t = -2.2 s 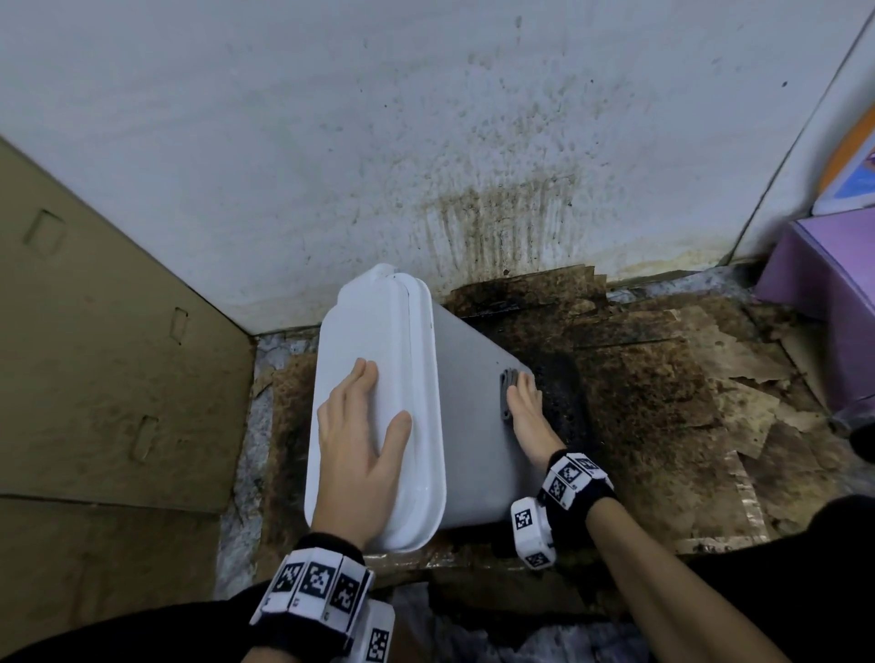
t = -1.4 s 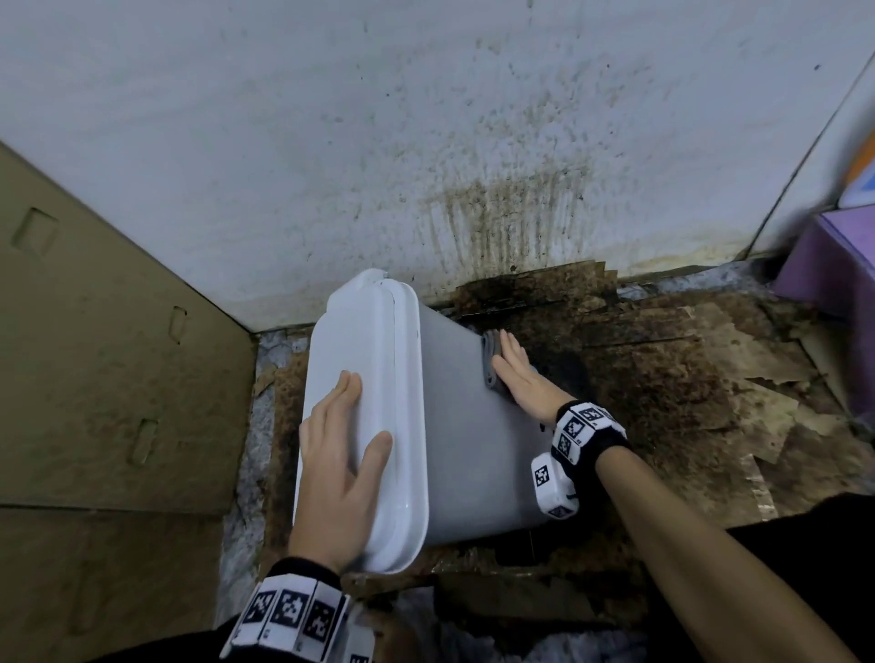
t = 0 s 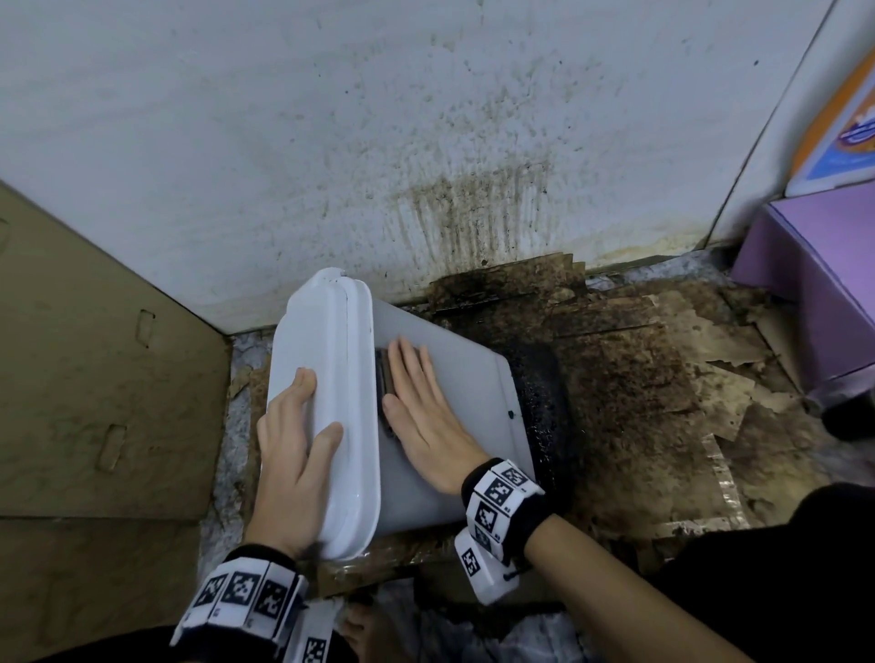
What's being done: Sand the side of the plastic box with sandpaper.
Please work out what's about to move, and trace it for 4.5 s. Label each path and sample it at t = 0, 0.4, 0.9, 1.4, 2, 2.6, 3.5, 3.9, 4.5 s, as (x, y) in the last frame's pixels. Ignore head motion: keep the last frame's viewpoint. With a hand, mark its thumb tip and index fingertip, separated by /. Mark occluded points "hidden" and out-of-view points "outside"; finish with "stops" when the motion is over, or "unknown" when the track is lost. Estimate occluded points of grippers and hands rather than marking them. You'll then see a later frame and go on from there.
folded dark grey sandpaper: (387, 383) (452, 361) (490, 374) (422, 405) (506, 428) (428, 415) (382, 294) (385, 417) (490, 445)
left hand: (331, 425)/(318, 377) (335, 424)/(321, 374) (352, 423)/(335, 373) (345, 422)/(332, 376) (355, 424)/(337, 374) (358, 423)/(340, 371) (360, 420)/(338, 366) (345, 425)/(327, 371) (347, 427)/(324, 373)
right hand: (390, 395)/(397, 347) (458, 365)/(465, 339) (491, 374)/(502, 359) (423, 421)/(437, 378) (503, 430)/(516, 415) (428, 429)/(433, 388) (385, 302)/(399, 267) (398, 435)/(401, 386) (492, 458)/(500, 428)

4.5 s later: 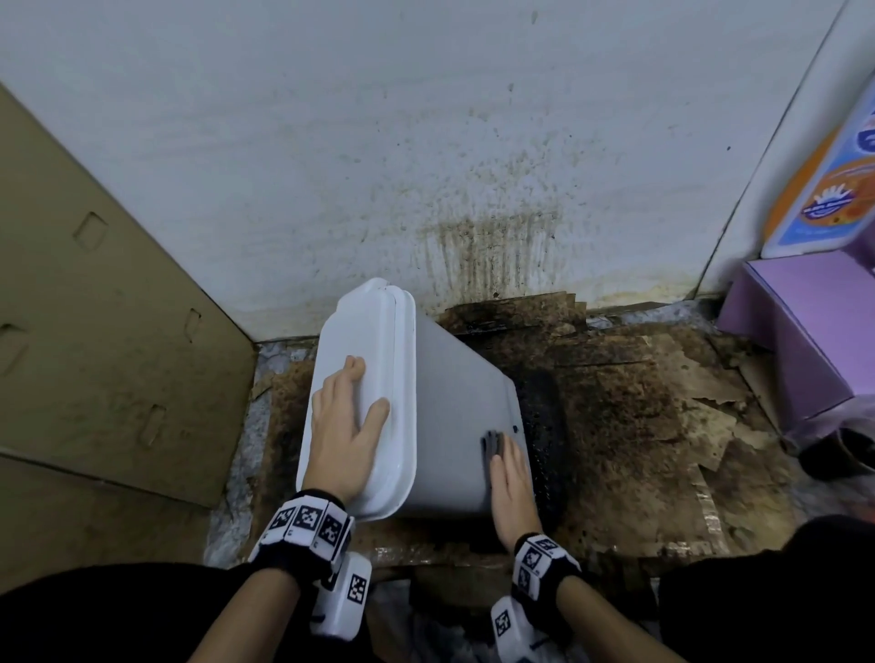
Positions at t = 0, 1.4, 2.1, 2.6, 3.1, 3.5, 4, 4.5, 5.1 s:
grey plastic box with white lid: (410, 406) (418, 409) (416, 406) (427, 404) (435, 397) (485, 395) (494, 401) (481, 397) (479, 395)
folded dark grey sandpaper: (494, 447) (469, 445) (487, 447) (486, 410) (494, 369) (554, 363) (569, 378) (549, 390) (568, 293)
left hand: (381, 400)/(364, 359) (372, 403)/(357, 365) (374, 401)/(360, 364) (420, 395)/(397, 355) (459, 380)/(450, 340) (413, 381)/(398, 365) (465, 389)/(445, 406) (423, 371)/(413, 364) (464, 445)/(370, 425)
right hand: (495, 457)/(503, 434) (474, 460)/(483, 428) (481, 450)/(503, 436) (482, 415)/(483, 391) (499, 380)/(511, 345) (553, 369)/(560, 347) (568, 385)/(580, 365) (542, 392)/(573, 377) (566, 290)/(572, 283)

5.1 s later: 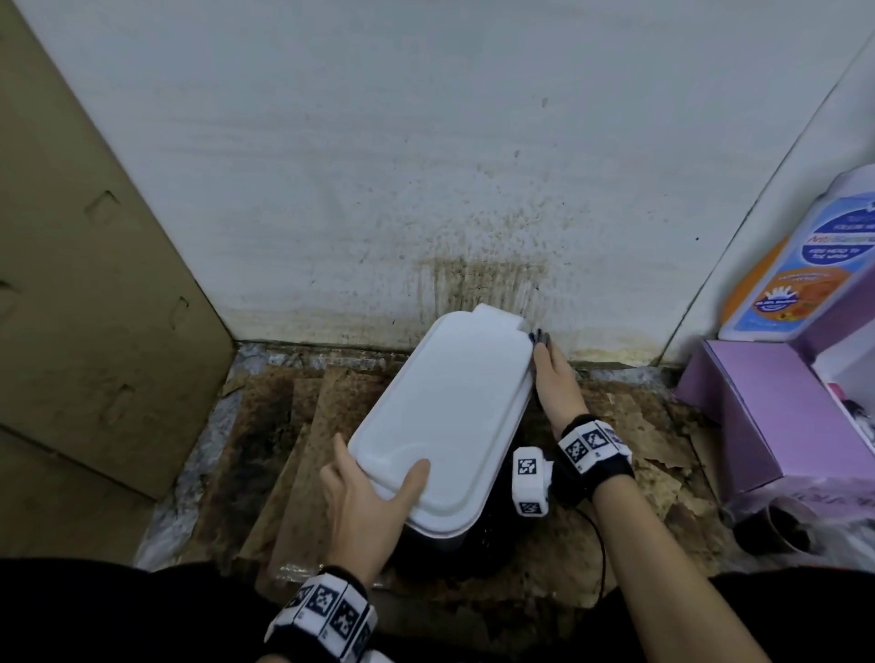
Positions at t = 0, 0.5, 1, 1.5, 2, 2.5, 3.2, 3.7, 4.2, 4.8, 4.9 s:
grey plastic box with white lid: (446, 421) (444, 424) (453, 425) (450, 421) (459, 417) (471, 427) (393, 417) (381, 409) (372, 407) stops
folded dark grey sandpaper: (540, 340) (543, 343) (576, 406) (593, 374) (599, 393) (613, 419) (499, 382) (470, 386) (403, 376) (442, 414) (408, 399)
left hand: (425, 465)/(340, 434) (411, 463)/(341, 422) (393, 414)/(318, 364) (387, 423)/(330, 416) (383, 405)/(357, 378) (391, 396)/(378, 367) (454, 333)/(417, 300) (400, 336)/(370, 331) (380, 334)/(344, 301) (381, 334)/(347, 299) (384, 334)/(353, 302)
right hand: (538, 337)/(545, 333) (542, 342)/(550, 333) (572, 406)/(591, 397) (596, 368)/(604, 365) (598, 387)/(597, 377) (612, 416)/(607, 399) (499, 375)/(493, 353) (476, 380)/(478, 361) (402, 391)/(420, 356) (449, 423)/(457, 399) (416, 414)/(427, 379)

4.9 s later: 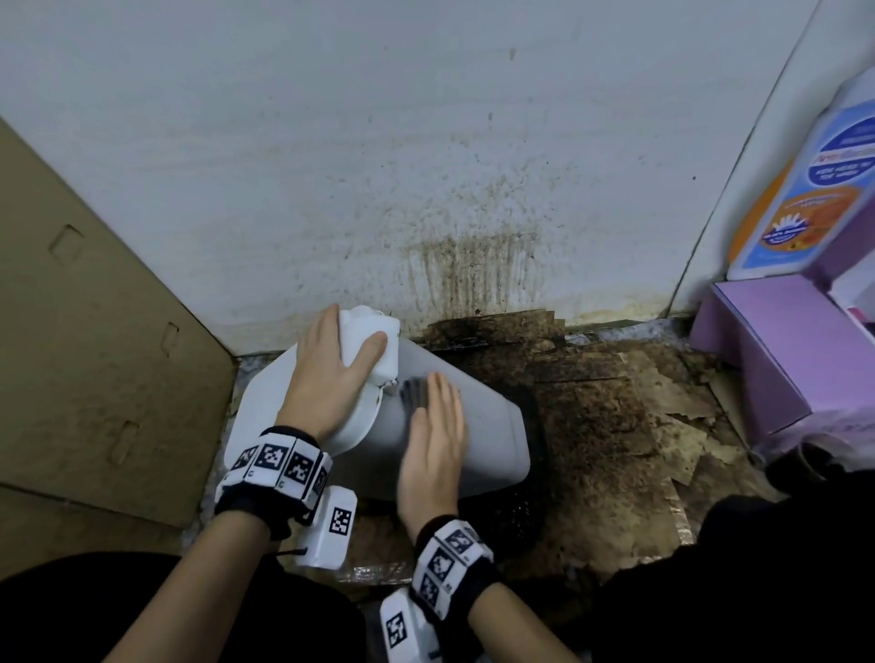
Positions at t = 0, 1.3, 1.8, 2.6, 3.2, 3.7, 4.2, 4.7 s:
folded dark grey sandpaper: (414, 396) (400, 391) (483, 407) (446, 367) (471, 379) (407, 358) (492, 402) (407, 364)
left hand: (378, 333)/(340, 304) (365, 338)/(329, 304) (372, 342)/(334, 307) (368, 349)/(337, 310) stops
right hand: (424, 411)/(430, 372) (409, 405)/(416, 363) (490, 409)/(495, 385) (455, 373)/(447, 355) (473, 380)/(476, 365) (420, 361)/(411, 336) (500, 399)/(497, 384) (421, 368)/(418, 339)

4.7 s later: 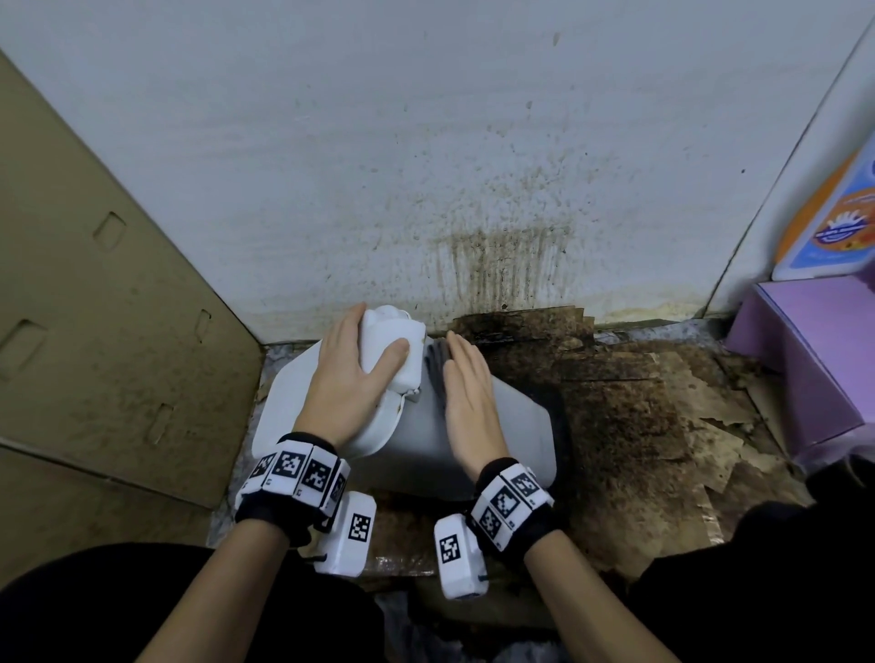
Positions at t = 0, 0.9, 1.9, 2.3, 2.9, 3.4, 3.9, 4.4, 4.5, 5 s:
folded dark grey sandpaper: (439, 358) (512, 409) (534, 435) (452, 380) (534, 399) (436, 356) (527, 404) (474, 403) (447, 408) (435, 397)
left hand: (397, 341)/(365, 302) (397, 335)/(362, 299) (405, 331)/(368, 295) (395, 332)/(362, 297) (401, 338)/(368, 301) (399, 342)/(367, 303) (408, 344)/(376, 303) (399, 334)/(368, 299) (401, 334)/(368, 298) (412, 324)/(372, 293)
right hand: (453, 362)/(450, 333) (525, 419)/(522, 401) (538, 443)/(551, 429) (455, 394)/(468, 357) (531, 404)/(539, 390) (445, 366)/(443, 331) (528, 409)/(533, 388) (469, 411)/(480, 378) (442, 420)/(456, 379) (432, 411)/(449, 364)

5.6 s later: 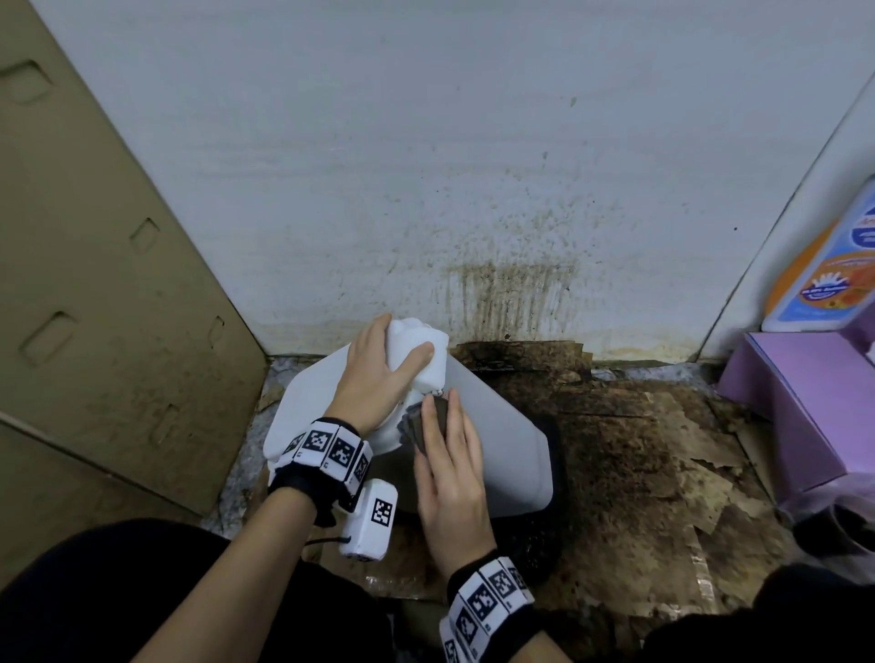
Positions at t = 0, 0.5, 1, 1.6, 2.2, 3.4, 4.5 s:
grey plastic box with white lid: (409, 422) (411, 423) (427, 422) (494, 437) (493, 437) (492, 440) (486, 450)
folded dark grey sandpaper: (422, 422) (507, 351) (526, 356) (629, 384) (638, 452) (596, 410) (566, 438)
left hand: (424, 343)/(390, 313) (444, 349)/(409, 317) (411, 337)/(421, 318) (416, 398)/(373, 420) (421, 364)/(396, 369) (483, 438)/(439, 443) (446, 418)/(431, 415)
right hand: (422, 449)/(430, 398) (509, 352)/(517, 325) (515, 354)/(525, 322) (613, 373)/(622, 357) (621, 431)/(641, 425) (570, 411)/(575, 390) (542, 434)/(546, 418)

